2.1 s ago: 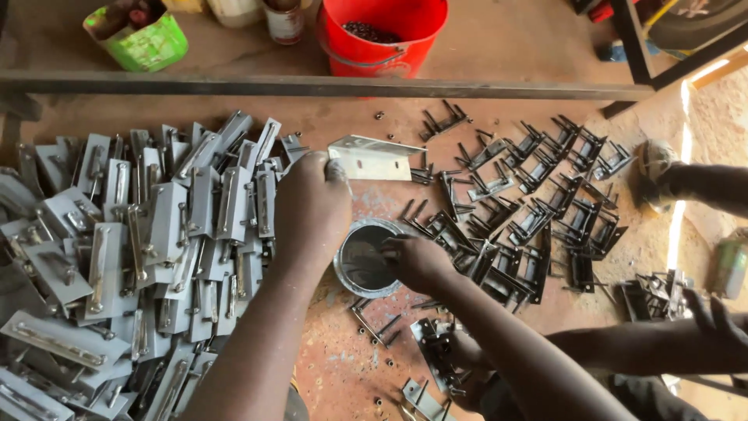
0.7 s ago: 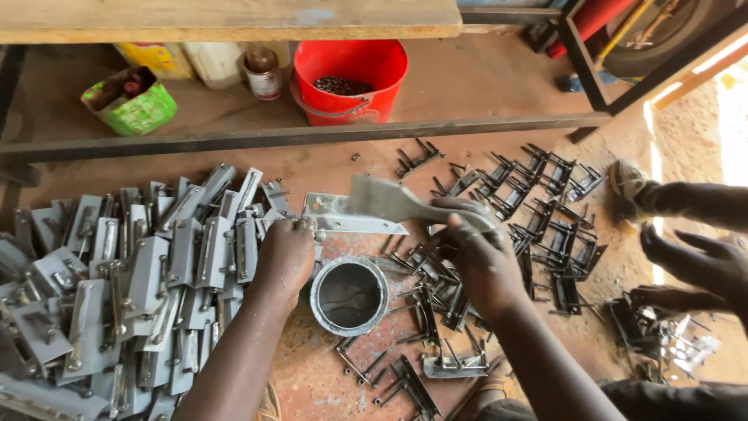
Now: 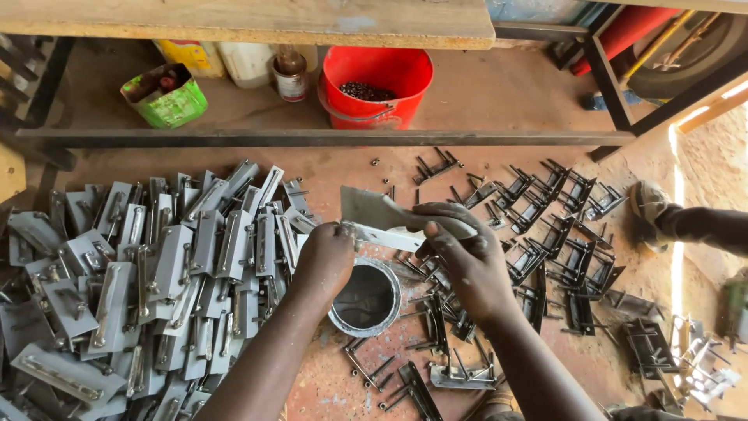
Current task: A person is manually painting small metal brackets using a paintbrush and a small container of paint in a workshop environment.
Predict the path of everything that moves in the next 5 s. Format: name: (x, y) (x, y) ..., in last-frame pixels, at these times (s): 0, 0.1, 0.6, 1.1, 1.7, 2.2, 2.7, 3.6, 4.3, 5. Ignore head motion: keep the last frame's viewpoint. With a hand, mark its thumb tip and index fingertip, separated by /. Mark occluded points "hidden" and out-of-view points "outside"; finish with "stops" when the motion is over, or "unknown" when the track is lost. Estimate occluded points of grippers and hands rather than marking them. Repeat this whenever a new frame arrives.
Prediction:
grey metal angle bracket: (383, 235) (384, 234) (373, 214) (368, 213) (378, 219) (372, 219) (375, 218) (385, 214) (389, 218) (399, 227)
paintbrush: (400, 218) (410, 220) (438, 215) (475, 212) (479, 213) (494, 212) (488, 210) (450, 222) (478, 230) (465, 200)
left hand: (358, 239)/(354, 247) (353, 235)/(352, 245) (329, 223)/(336, 236) (326, 219)/(333, 234) (336, 227)/(338, 241) (329, 225)/(331, 240) (331, 224)/(332, 235) (348, 221)/(344, 214) (339, 220)/(344, 222) (346, 229)/(357, 245)
right hand: (425, 229)/(417, 215) (431, 228)/(424, 218) (468, 226)/(463, 215) (497, 218)/(489, 209) (504, 214)/(496, 207) (516, 215)/(505, 204) (511, 213)/(499, 200) (493, 207)/(484, 211) (505, 214)/(492, 220) (516, 201)/(494, 204)

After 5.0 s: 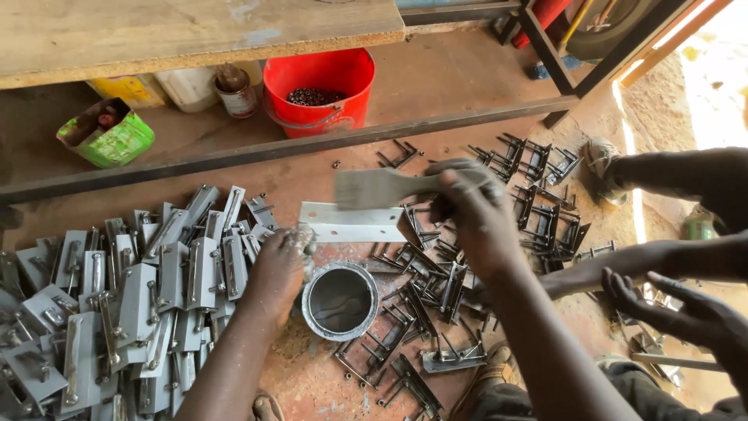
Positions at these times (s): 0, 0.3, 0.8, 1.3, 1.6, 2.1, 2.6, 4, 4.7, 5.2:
grey metal angle bracket: (351, 223) (345, 219) (282, 206) (335, 231) (340, 240) (363, 292) (337, 260) (324, 214) (322, 210) (308, 199)
paintbrush: (400, 187) (396, 207) (416, 243) (348, 265) (364, 260) (370, 265) (419, 238) (349, 238) (374, 223) (349, 248)
left hand: (298, 234)/(312, 248) (299, 232)/(307, 244) (250, 222)/(268, 234) (317, 253)/(328, 263) (342, 257)/(341, 268) (331, 283)/(346, 274) (296, 262)/(304, 249) (271, 231)/(267, 235) (276, 228)/(271, 231) (264, 221)/(268, 223)
right hand: (445, 179)/(429, 186) (419, 209)/(415, 196) (418, 209)/(415, 216) (329, 268)/(324, 253) (349, 262)/(348, 255) (354, 275)/(362, 276) (427, 195)/(423, 225) (367, 244)/(358, 229) (383, 230)/(380, 217) (350, 270)/(345, 252)

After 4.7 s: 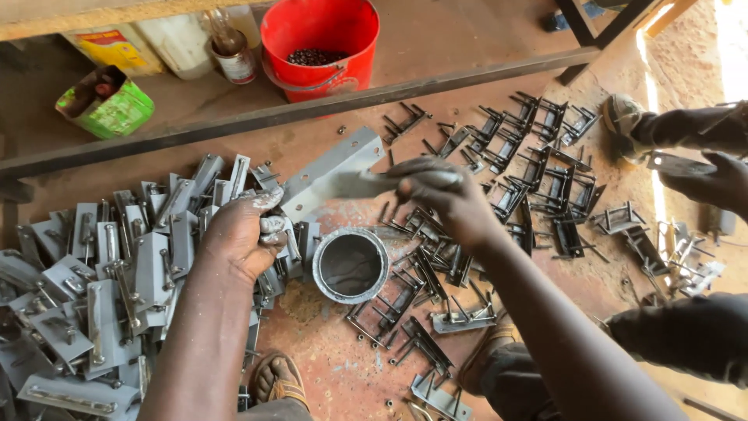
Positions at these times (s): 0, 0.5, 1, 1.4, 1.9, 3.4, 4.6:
grey metal angle bracket: (331, 173) (316, 161) (312, 163) (332, 181) (335, 182) (362, 219) (373, 223)
paintbrush: (386, 182) (360, 209) hidden hidden hidden (418, 220) (420, 210)
steel U-bolt: (369, 326) (369, 326) (369, 326) (366, 328) (362, 329) (376, 215) (388, 221)
left hand: (285, 192)/(280, 196) (272, 185)/(276, 187) (270, 182)/(276, 178) (299, 195)/(309, 195) (296, 197)/(307, 192) (328, 210)/(330, 205) (339, 215)/(343, 211)
right hand: (395, 189)/(391, 177) (361, 232)/(356, 214) (379, 318)/(383, 313) (362, 337)/(373, 330) (364, 344)/(369, 341) (403, 234)/(402, 233) (403, 233)/(411, 222)

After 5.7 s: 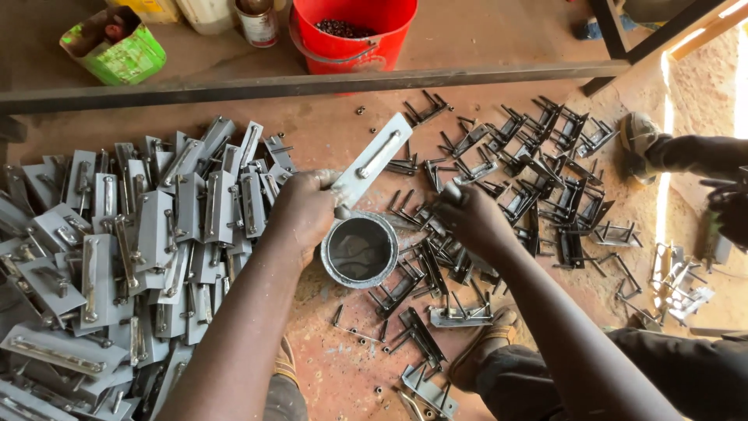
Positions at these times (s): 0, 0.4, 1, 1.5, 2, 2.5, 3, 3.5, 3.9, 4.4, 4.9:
grey metal angle bracket: (370, 161) (394, 257) (420, 207) (401, 210) (338, 268) (357, 271) (349, 255) (335, 172) (334, 144) stops
paintbrush: (450, 193) (430, 212) (447, 263) (429, 285) (430, 224) (396, 235) (393, 239) (475, 162) (448, 197) (456, 183) (440, 190)
steel U-bolt: (379, 154) (396, 243) (405, 206) (389, 208) (345, 259) (341, 227) (336, 192) (330, 154) (348, 128) stops
left hand: (345, 194)/(350, 184) (350, 227)/(370, 232) (380, 227)/(366, 232) (406, 206)/(382, 235) (339, 262)/(297, 261) (333, 258)/(300, 267) (347, 242)/(304, 249) (333, 202)/(289, 160) (362, 181)/(299, 115) (369, 179)/(307, 113) (363, 174)/(296, 120)
right hand: (428, 214)/(436, 216) (427, 220)/(407, 203) (424, 207)/(425, 221) (397, 233)/(395, 250) (434, 200)/(431, 213) (389, 235)/(395, 227) (397, 236)/(402, 227) (493, 148)/(492, 169) (461, 175)/(465, 188) (473, 171)/(477, 181) (459, 176)/(455, 179)

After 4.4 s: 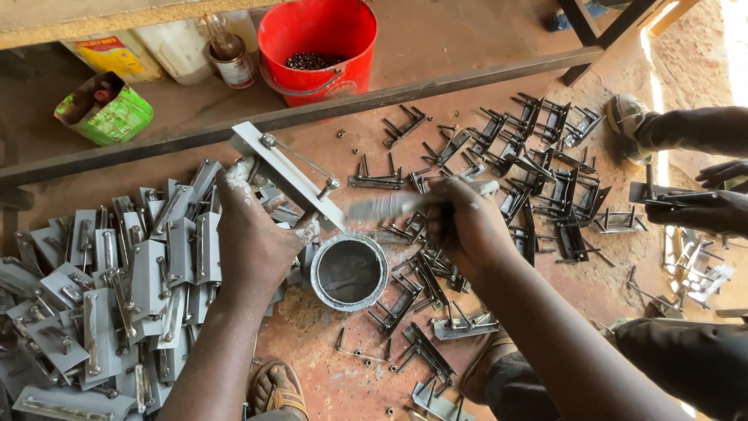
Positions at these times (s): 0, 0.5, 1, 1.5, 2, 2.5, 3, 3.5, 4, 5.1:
grey metal angle bracket: (288, 177) (288, 180) (276, 205) (267, 203) (305, 201) (324, 212) (330, 218) (330, 225) (355, 225) (350, 227)
paintbrush: (415, 201) (400, 210) (357, 241) (368, 257) hidden hidden hidden (452, 268) (441, 267) (421, 266)
steel U-bolt: (300, 163) (299, 162) (286, 191) (267, 183) (297, 220) hidden hidden hidden hidden hidden
steel U-bolt: (362, 353) (362, 353) (362, 353) (362, 353) (362, 353) (372, 336) (382, 319) (416, 208) (400, 221) (385, 230)
left hand: (323, 210)/(252, 157) (319, 206)/(247, 164) (301, 225)/(234, 200) (281, 219)/(223, 199) (304, 196)/(311, 228) (314, 212)/(329, 243) (316, 210)/(342, 245) (310, 202)/(348, 251) (335, 203)/(377, 254) (331, 202)/(375, 255)
right hand: (429, 188)/(436, 196) (415, 194)/(414, 196) (354, 237)/(356, 234) (365, 250)/(371, 256) (387, 345)/(389, 347) (359, 353)/(360, 348) (410, 325)/(405, 318) (425, 226)/(409, 220) (406, 225)/(396, 224) (384, 233)/(381, 223)

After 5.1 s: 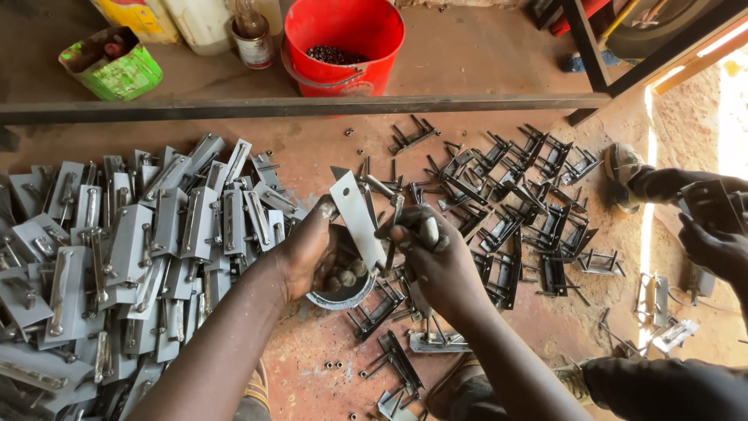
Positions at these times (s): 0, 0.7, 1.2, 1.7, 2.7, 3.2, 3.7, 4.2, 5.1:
grey metal angle bracket: (356, 220) (371, 217) (369, 222) (365, 221) (371, 211) (367, 206) (368, 210) stops
paintbrush: (423, 269) (435, 267) (438, 255) (432, 266) (429, 267) (434, 264) (428, 265) stops
steel U-bolt: (393, 228) (432, 219) (426, 219) (399, 227) (404, 224) (412, 221) (407, 225) stops
left hand: (342, 193)/(376, 252) (362, 199)/(381, 256) (364, 200)/(378, 254) (356, 191)/(381, 249) (355, 195)/(369, 249) (353, 192)/(368, 245) (351, 194)/(368, 248) (358, 196)/(367, 247) (361, 197)/(368, 248)
right hand: (391, 231)/(389, 221) (444, 201)/(430, 210) (438, 197)/(424, 207) (407, 217)/(393, 225) (414, 211)/(404, 230) (424, 203)/(411, 220) (417, 206)/(405, 225) (411, 212)/(400, 230) (412, 213)/(402, 230)

